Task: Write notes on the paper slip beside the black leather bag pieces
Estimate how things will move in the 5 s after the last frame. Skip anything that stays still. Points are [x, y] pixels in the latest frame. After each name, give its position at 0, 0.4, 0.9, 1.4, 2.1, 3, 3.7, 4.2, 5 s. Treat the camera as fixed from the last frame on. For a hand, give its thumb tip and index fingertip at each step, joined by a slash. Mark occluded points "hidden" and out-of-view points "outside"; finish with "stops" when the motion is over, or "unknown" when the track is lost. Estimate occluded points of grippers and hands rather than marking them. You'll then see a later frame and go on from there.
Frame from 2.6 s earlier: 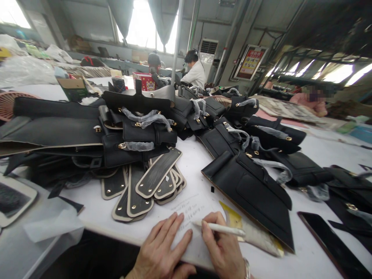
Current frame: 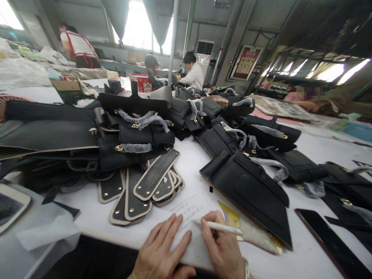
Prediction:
white pen: [217, 226] [217, 226] [218, 226] [217, 225] [217, 225] [218, 224] [220, 228] [219, 261] [221, 257]
right hand: [206, 220]/[203, 228] [206, 221]/[203, 229] [206, 221]/[204, 230] [206, 221]/[204, 229] [207, 220]/[205, 229] [207, 219]/[205, 228] [208, 222]/[205, 230] [203, 248]/[197, 250] [207, 243]/[202, 244]

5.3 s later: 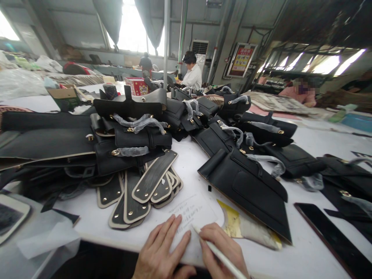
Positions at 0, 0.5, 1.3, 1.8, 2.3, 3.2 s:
white pen: [219, 253] [222, 249] [210, 233] [209, 233] [209, 234] [208, 237]
white paper slip: [191, 225] [191, 225] [191, 225] [177, 241] outside hidden
left hand: [192, 269]/[188, 232] [193, 270]/[189, 233] outside/[187, 234] outside/[160, 275] unknown
right hand: [207, 241]/[202, 245] [208, 236]/[205, 239] [199, 234]/[199, 207] [197, 234]/[198, 210] [195, 239]/[197, 211] [193, 244]/[197, 211]

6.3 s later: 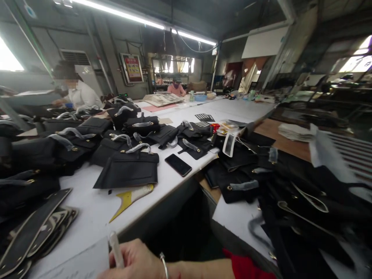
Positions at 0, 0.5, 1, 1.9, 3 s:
white pen: [117, 250] [206, 226] [217, 222] [247, 201] [248, 204]
white paper slip: hidden hidden [189, 219] [220, 204] [225, 201]
white cardboard sheet with beige underside: [235, 221] [235, 221] [235, 221] [238, 202] [237, 202]
right hand: outside [209, 235]/[208, 226] [222, 222]/[222, 221] [237, 199]/[248, 208] [238, 202]/[248, 210]

